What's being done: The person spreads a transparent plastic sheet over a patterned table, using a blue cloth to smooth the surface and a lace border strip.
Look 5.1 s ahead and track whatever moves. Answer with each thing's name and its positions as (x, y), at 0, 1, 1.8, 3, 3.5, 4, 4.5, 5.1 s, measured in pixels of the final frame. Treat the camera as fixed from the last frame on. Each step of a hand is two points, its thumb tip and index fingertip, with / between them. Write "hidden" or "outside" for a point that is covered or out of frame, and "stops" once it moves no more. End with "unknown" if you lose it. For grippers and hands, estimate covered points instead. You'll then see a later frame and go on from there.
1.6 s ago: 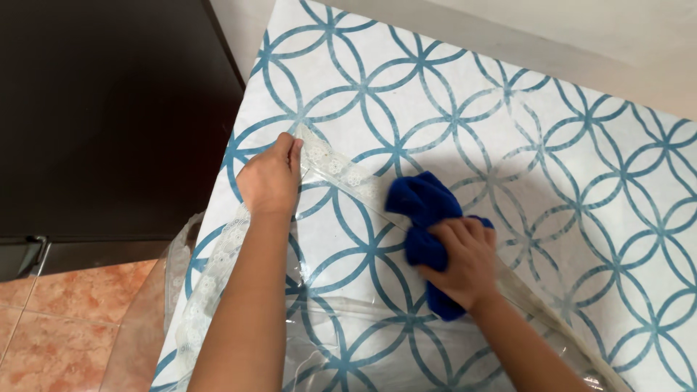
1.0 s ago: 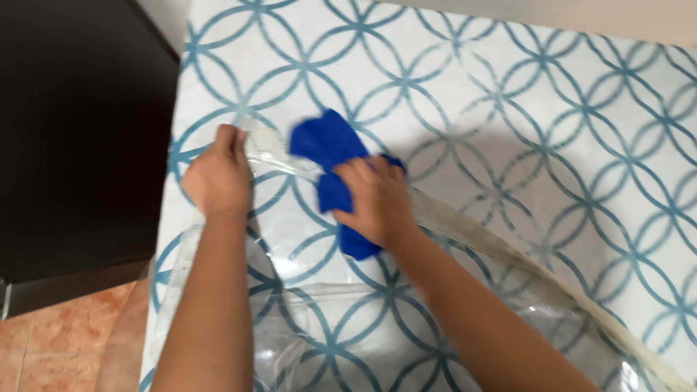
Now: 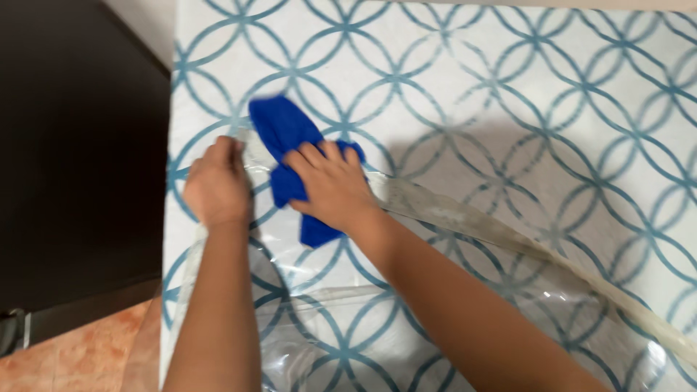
blue cloth: (305, 163) (446, 221) stops
transparent plastic sheet with lace border: (359, 289) (387, 284) (433, 317) (464, 328) (534, 313) (556, 298) (567, 293) (517, 307)
left hand: (235, 145)/(234, 151) (620, 295)/(654, 271) (626, 306)/(605, 298) (555, 260)/(556, 239) (647, 248)/(628, 243) (658, 217)/(638, 218) outside (679, 367)/(661, 305)
right hand: (297, 207)/(293, 164) (672, 327)/(691, 300) outside outside outside outside outside outside

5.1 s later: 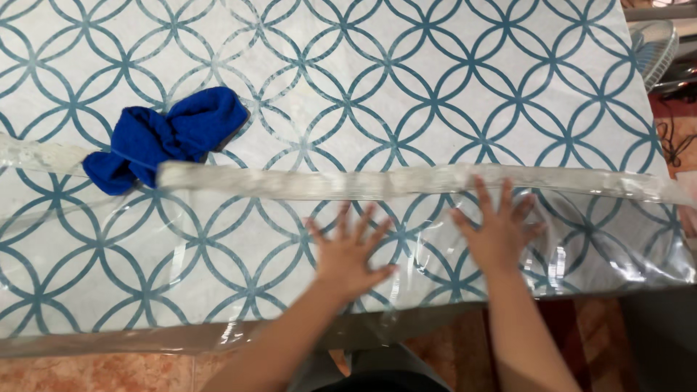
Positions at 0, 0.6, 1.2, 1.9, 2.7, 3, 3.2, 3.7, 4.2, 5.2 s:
blue cloth: (163, 136) (163, 136) (163, 136) (150, 144) (203, 140) (240, 146) (209, 151) (284, 148) (185, 165) (295, 159)
transparent plastic sheet with lace border: (354, 256) (347, 246) (268, 265) (268, 265) (266, 274) (256, 271) (244, 275) (253, 273) (254, 279) (292, 280)
left hand: (399, 268)/(392, 219) (381, 228)/(385, 194) (283, 233)/(298, 223) (116, 144)/(128, 135) (162, 162)/(147, 174) (154, 160)/(142, 172) (150, 161)/(142, 170) (150, 158)/(140, 171) (157, 160)/(151, 176) (238, 164)/(229, 175)
right hand: (449, 213)/(477, 177) (531, 170)/(538, 150) (255, 175)/(250, 135) (198, 139)/(191, 114) (172, 193)/(173, 172) (234, 173)/(236, 158) (186, 189)/(183, 168) (285, 157)/(289, 147) (158, 198)/(151, 172) (284, 178)/(293, 149)

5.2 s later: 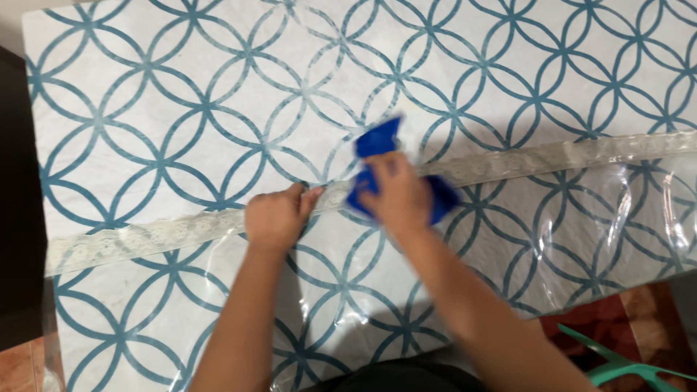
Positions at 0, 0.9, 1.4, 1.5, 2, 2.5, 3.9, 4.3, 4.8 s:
blue cloth: (394, 176) (457, 166) (378, 185) (403, 178) (430, 184) (483, 164) (568, 143) (536, 162) (503, 184)
transparent plastic sheet with lace border: (359, 289) (350, 289) (372, 282) (373, 281) (376, 291) (390, 273) (433, 263) (428, 257) (413, 275)
left hand: (318, 187)/(301, 198) (259, 215)/(244, 235) (348, 183)/(338, 187) (356, 187)/(345, 193) (269, 208)/(257, 212) (362, 185)/(345, 197) (355, 183)/(343, 197) (354, 171)/(341, 182) (399, 204)/(377, 201)
right hand: (366, 194)/(374, 162) (429, 169)/(446, 149) (349, 205)/(358, 192) (376, 197)/(388, 180) (384, 196)/(402, 176) (453, 168)/(469, 149) (535, 135)/(548, 126) (485, 166)/(501, 152) (468, 184)/(482, 172)

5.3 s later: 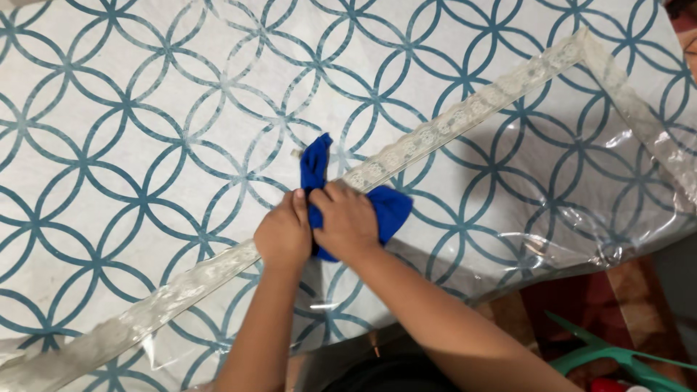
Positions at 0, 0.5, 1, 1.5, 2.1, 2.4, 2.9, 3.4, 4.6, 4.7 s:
blue cloth: (348, 205) (441, 125) (461, 115) (412, 167) (421, 173) (446, 158) (425, 180) (470, 126) (400, 188) (419, 162)
transparent plastic sheet with lace border: (392, 267) (394, 259) (420, 240) (436, 237) (456, 237) (452, 235) (447, 239) (406, 260) (415, 277) (414, 276)
left hand: (300, 197)/(296, 204) (305, 203)/(292, 216) (301, 194)/(292, 213) (334, 173)/(319, 180) (365, 173)/(357, 180) (375, 179)/(358, 187) (367, 184)/(359, 194) (282, 240)/(275, 237) (358, 218)/(351, 230) (360, 221)/(353, 234)
right hand: (311, 220)/(317, 200) (405, 124)/(419, 110) (429, 119)/(441, 102) (379, 171)/(389, 148) (389, 187)/(391, 147) (416, 175)/(406, 140) (398, 194)/(389, 161) (440, 124)/(452, 99) (373, 196)/(365, 174) (388, 161)/(383, 139)

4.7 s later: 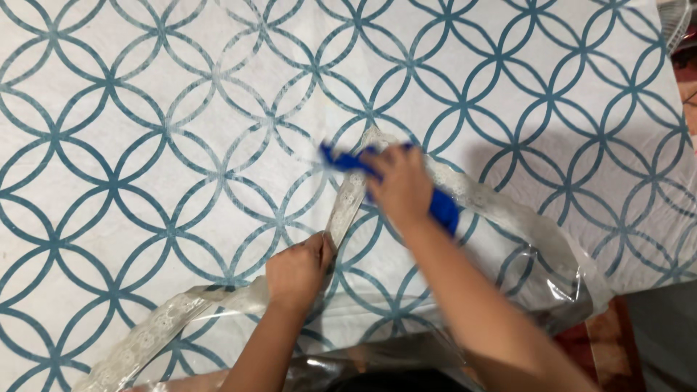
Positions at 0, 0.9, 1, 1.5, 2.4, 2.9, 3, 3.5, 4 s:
blue cloth: (397, 183) (400, 153) (388, 170) (395, 213) (256, 180) (314, 210) (357, 235) (363, 165) (365, 155)
transparent plastic sheet with lace border: (376, 299) (370, 308) (367, 310) (348, 314) (242, 289) (242, 284) (244, 286) (264, 305) (239, 304)
left hand: (328, 236)/(320, 247) (328, 232)/(320, 248) (327, 228)/(318, 239) (310, 191)/(308, 189) (205, 187)/(184, 149) (210, 181)/(184, 145) (214, 178)/(185, 145) (253, 189)/(235, 178) (94, 201)/(109, 168)
right hand: (365, 178)/(362, 155) (365, 142)/(370, 126) (351, 155)/(364, 143) (372, 205)/(377, 184) (212, 192)/(202, 161) (281, 226)/(276, 202) (323, 237)/(319, 222) (358, 161)/(369, 126) (410, 309)/(405, 278)

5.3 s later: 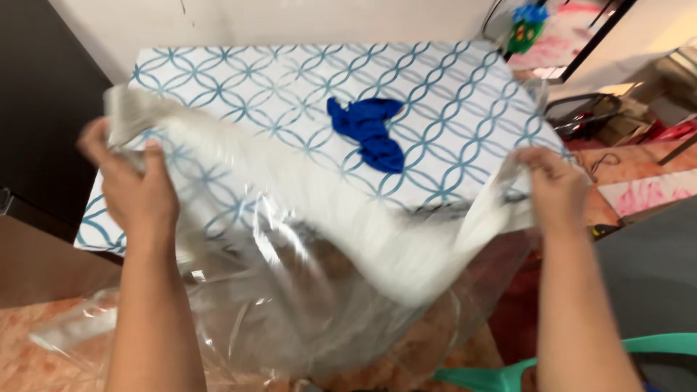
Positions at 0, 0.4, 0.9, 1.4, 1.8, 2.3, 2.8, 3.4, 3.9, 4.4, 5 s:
blue cloth: (367, 128) (367, 128) (367, 128) (367, 128) (367, 128) (202, 158) (125, 154) (136, 154) (208, 172) (135, 173) (265, 165)
transparent plastic sheet with lace border: (305, 278) (318, 208) (274, 224) (292, 235) (289, 250) (279, 247) (267, 229) (261, 237) (248, 234) (270, 243) (260, 244)
left hand: (138, 149)/(92, 119) outside outside (120, 181)/(80, 156) (121, 194)/(91, 193) (115, 197)/(95, 190) (109, 201)/(106, 194) (112, 201)/(105, 201) (93, 192)/(91, 200) (107, 203)/(102, 206) (89, 196)/(86, 203)
right hand: (537, 157)/(528, 151) (650, 38)/(645, 29) (447, 106)/(452, 104) (426, 156)/(432, 154) (342, 158)/(352, 134) (213, 195)/(199, 174) (108, 204)/(89, 174) (125, 186)/(119, 167) (214, 210)/(209, 197) (113, 204)/(108, 188) (255, 189)/(256, 179)

